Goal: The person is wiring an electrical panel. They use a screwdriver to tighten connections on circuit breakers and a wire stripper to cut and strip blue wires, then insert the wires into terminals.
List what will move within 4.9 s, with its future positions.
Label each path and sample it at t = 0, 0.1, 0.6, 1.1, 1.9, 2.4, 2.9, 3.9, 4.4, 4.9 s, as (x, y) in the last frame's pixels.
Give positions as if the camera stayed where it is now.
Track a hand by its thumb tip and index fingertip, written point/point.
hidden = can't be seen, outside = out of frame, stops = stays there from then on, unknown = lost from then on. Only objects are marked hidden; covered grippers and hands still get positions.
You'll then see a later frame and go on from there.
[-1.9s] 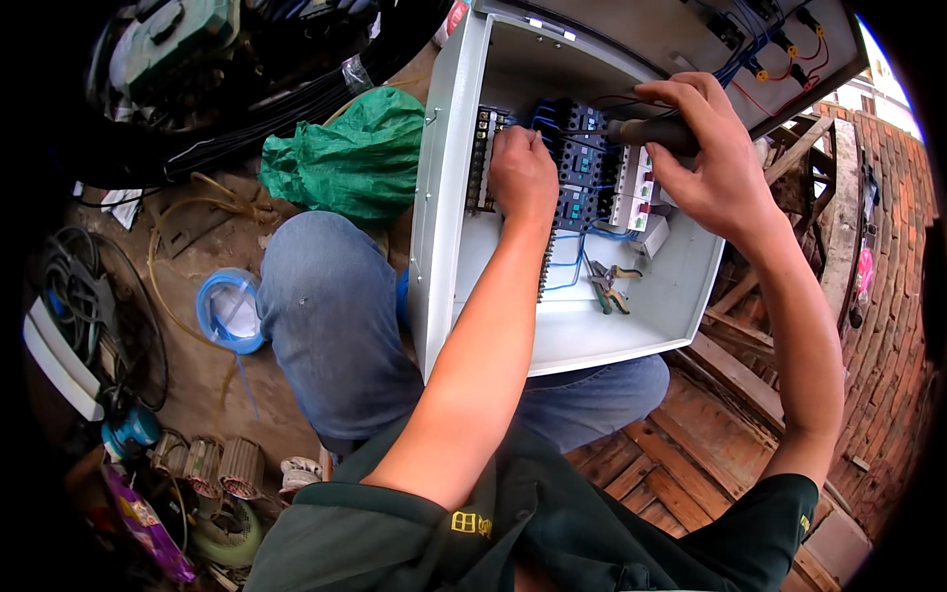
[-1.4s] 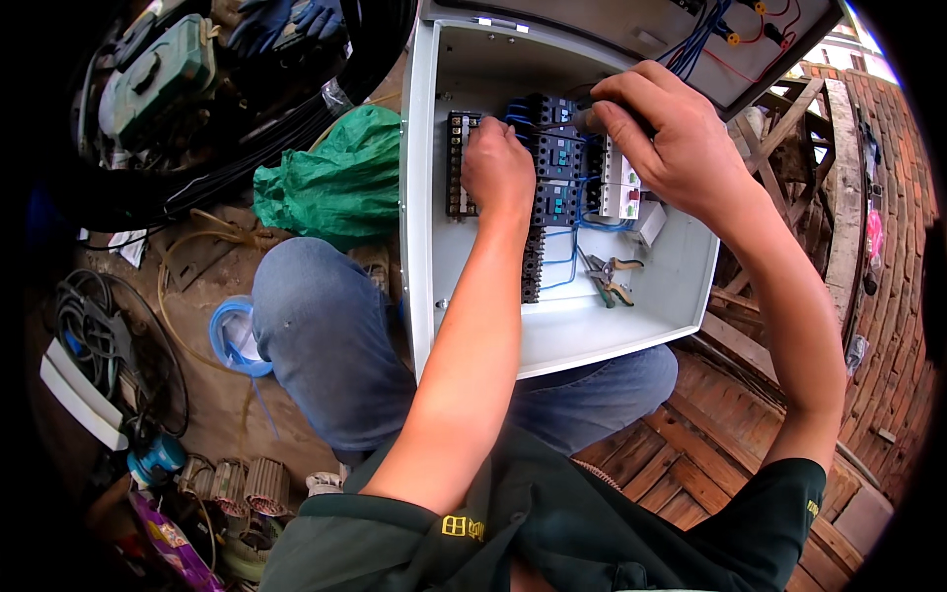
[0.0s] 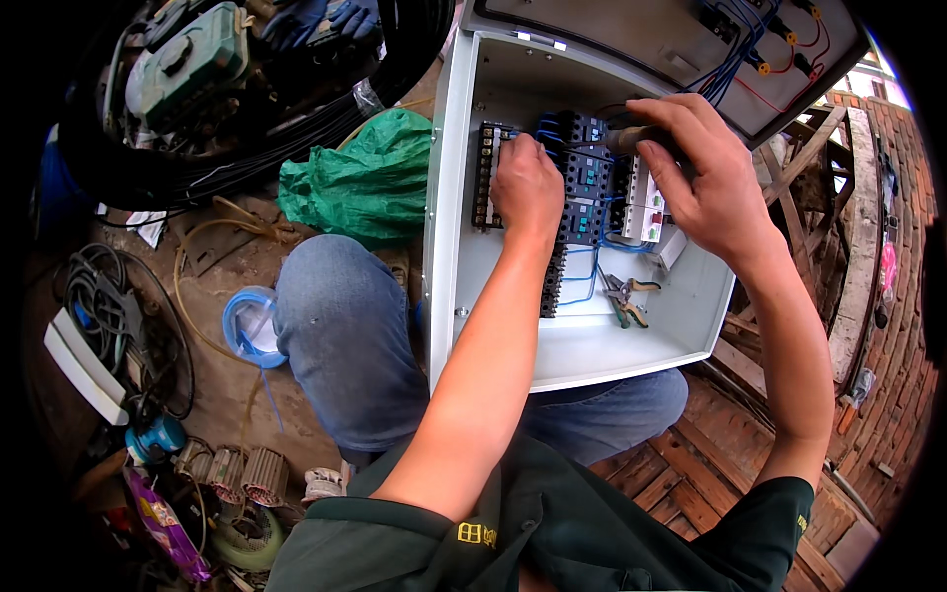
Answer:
right hand: (652, 154)/(639, 100) (650, 153)/(640, 95) (634, 158)/(641, 94) (642, 143)/(644, 105) (646, 138)/(644, 115) (644, 142)/(637, 100) (653, 139)/(640, 103) (642, 149)/(634, 96) (639, 138)/(659, 93) (649, 138)/(665, 120)

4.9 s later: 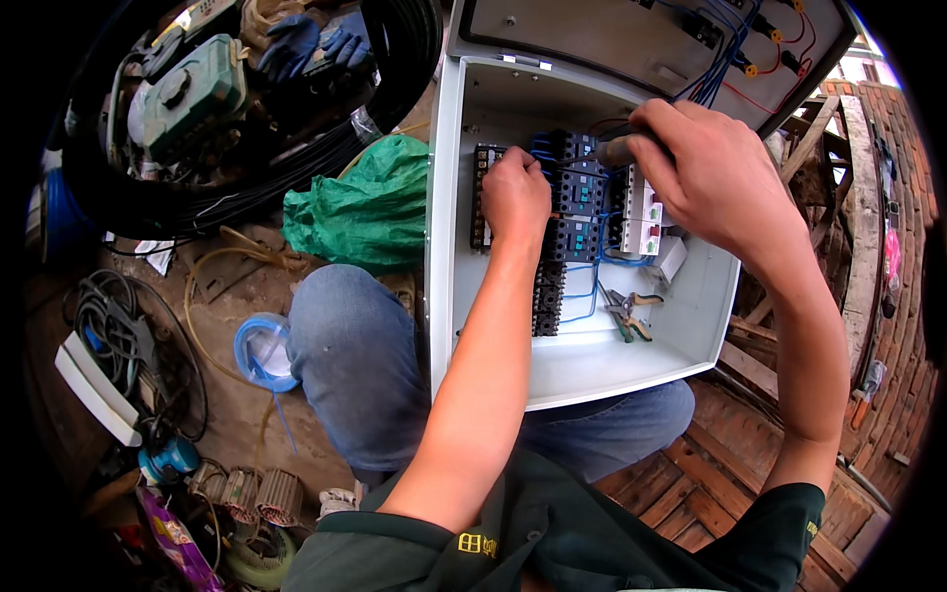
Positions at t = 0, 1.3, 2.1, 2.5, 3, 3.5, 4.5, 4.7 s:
screwdriver with dark gray and yellow handle: (613, 151) (601, 149) (612, 150) (611, 150) (612, 150) (635, 132) (746, 252) (733, 256)
left hand: (532, 163)/(528, 166) (538, 161)/(534, 163) (544, 165)/(539, 157) (544, 166)/(541, 158) (546, 169)/(543, 160) (534, 161)/(533, 153) (533, 145)/(524, 138) (538, 146)/(526, 139)
right hand: (633, 153)/(650, 133) (630, 164)/(642, 132) (635, 155)/(649, 135) (633, 151)/(652, 131) (647, 152)/(653, 130) (667, 146)/(664, 111) (748, 263)/(737, 240) (738, 268)/(728, 244)

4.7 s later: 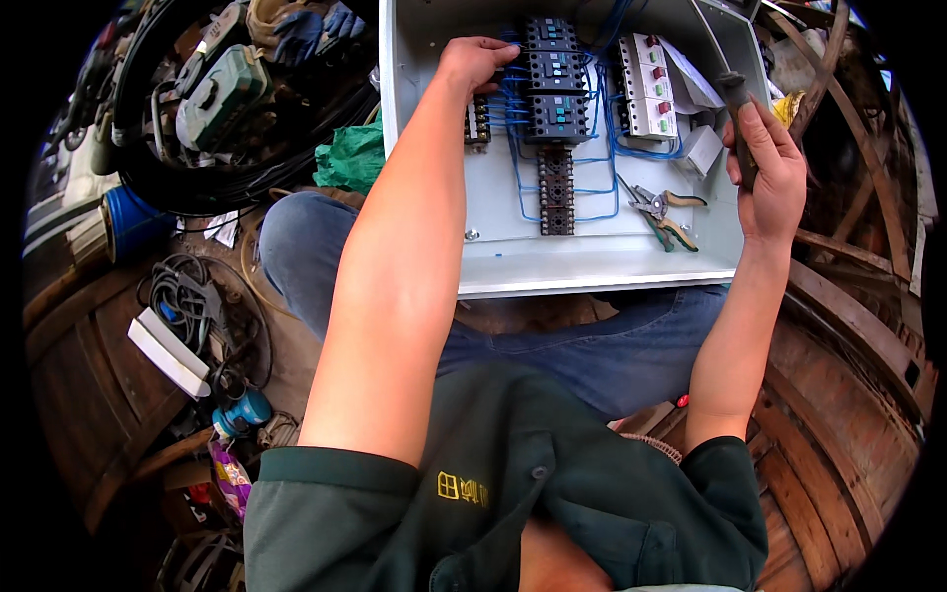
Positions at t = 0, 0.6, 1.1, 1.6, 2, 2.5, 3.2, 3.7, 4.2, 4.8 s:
screwdriver with dark gray and yellow handle: (735, 96) (722, 123) (672, 177) (552, 235) (543, 230) stops
left hand: (520, 52)/(512, 50) (495, 32)/(495, 23) outside outside outside (458, 17)/(467, 3) (508, 54)/(493, 50) (506, 57)/(494, 55) (492, 53)/(490, 48) (496, 57)/(493, 51)
right hand: (749, 112)/(735, 94) (738, 141)/(727, 122) (686, 201)/(686, 177) (571, 254)/(574, 233) (540, 179)/(550, 168) (614, 116)/(616, 109) (669, 187)/(675, 173) (667, 196)/(673, 182) (664, 179)/(670, 170) (662, 178)/(669, 170)

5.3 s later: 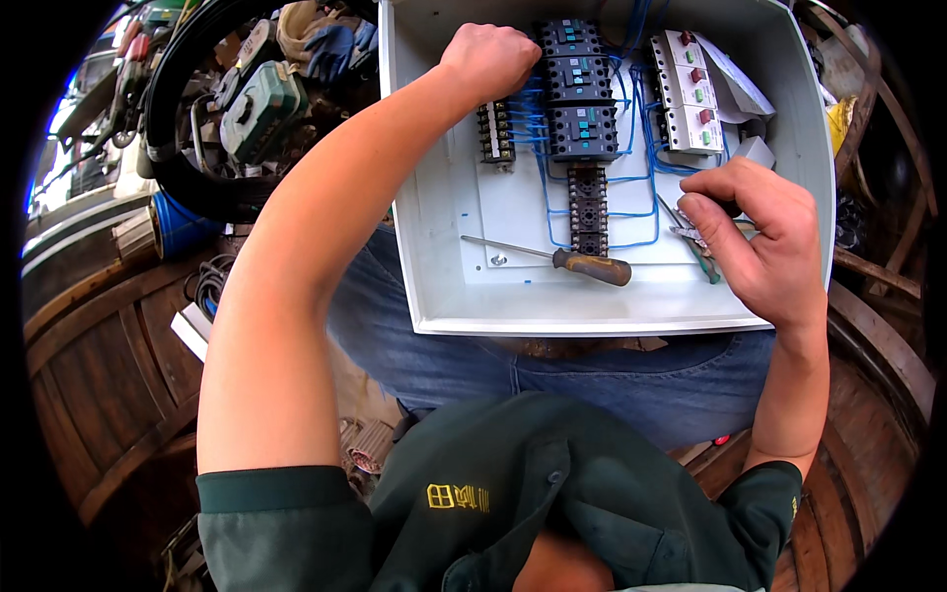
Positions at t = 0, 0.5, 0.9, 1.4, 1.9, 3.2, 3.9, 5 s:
screwdriver with dark gray and yellow handle: (568, 260) (568, 260) (568, 260) (606, 273) outside outside hidden outside
left hand: (523, 66)/(515, 60) (530, 65)/(529, 72) (542, 66)/(546, 75) (549, 70)/(552, 83) (551, 70)/(554, 81) (526, 64)/(541, 53) (537, 68)/(543, 65) (531, 69)/(552, 61)
right hand: (690, 203)/(696, 193) (688, 186)/(693, 179) (626, 292)/(639, 254) (639, 298)/(651, 276) outside outside outside outside

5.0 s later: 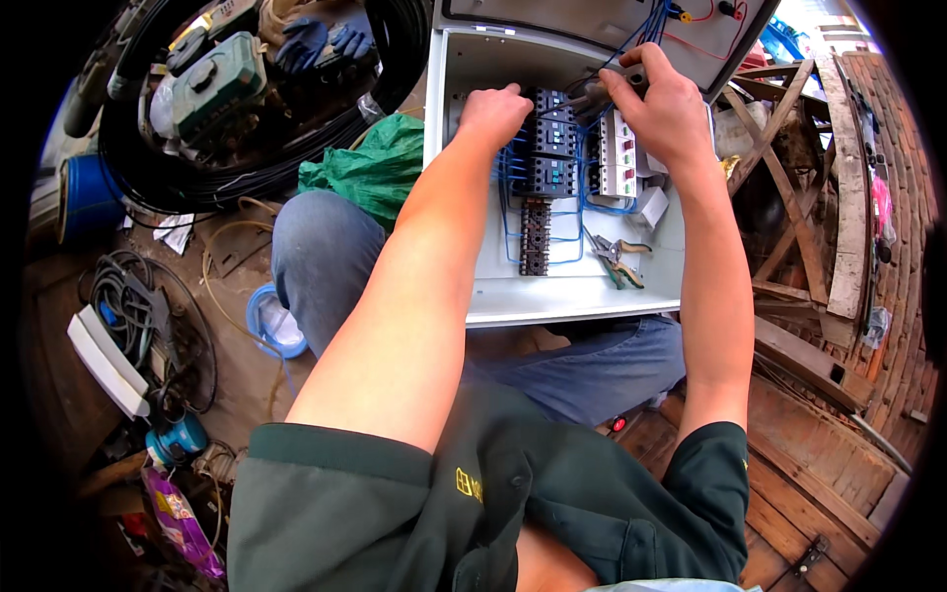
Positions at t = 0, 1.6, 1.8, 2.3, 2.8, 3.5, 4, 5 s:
right hand: (609, 75)/(628, 66) (619, 80)/(631, 64) (602, 78)/(616, 57) (596, 71)/(607, 63) (602, 73)/(610, 66) (615, 90)/(604, 64) (605, 81)/(602, 63) (602, 72)/(601, 53)

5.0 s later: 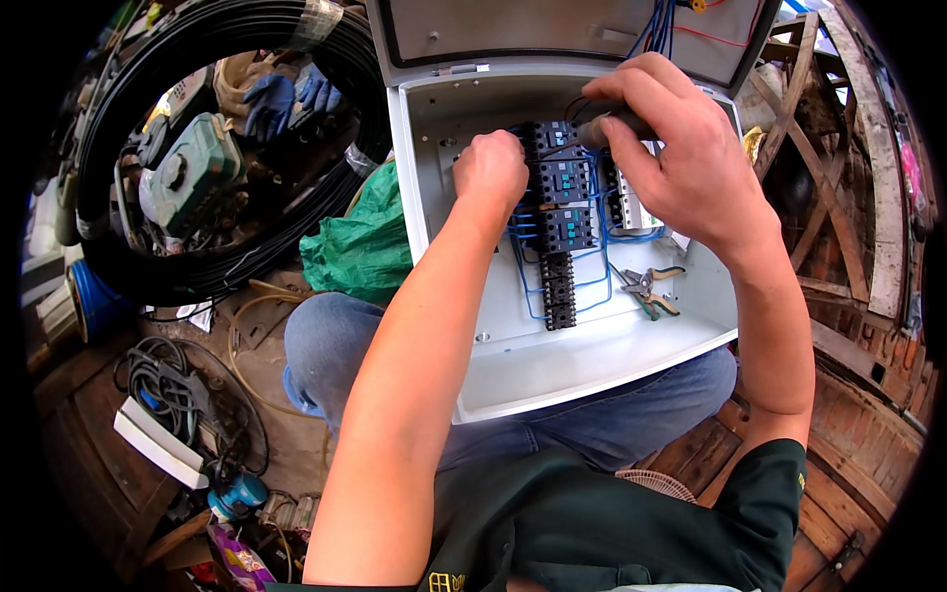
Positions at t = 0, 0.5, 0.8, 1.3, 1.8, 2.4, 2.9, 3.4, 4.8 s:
left hand: (508, 163)/(514, 160) (510, 166)/(515, 161) (517, 162)/(517, 161) (509, 162)/(508, 154) (515, 164)/(514, 166) (519, 172)/(518, 172) (522, 176)/(518, 171) (520, 182)/(518, 173) (552, 181)/(522, 174)
right hand: (610, 123)/(605, 96) (594, 123)/(606, 108) (602, 119)/(608, 112) (606, 118)/(616, 112) (613, 120)/(618, 110) (613, 124)/(616, 113) (615, 125)/(618, 109) (615, 125)/(617, 110) (655, 135)/(622, 108)

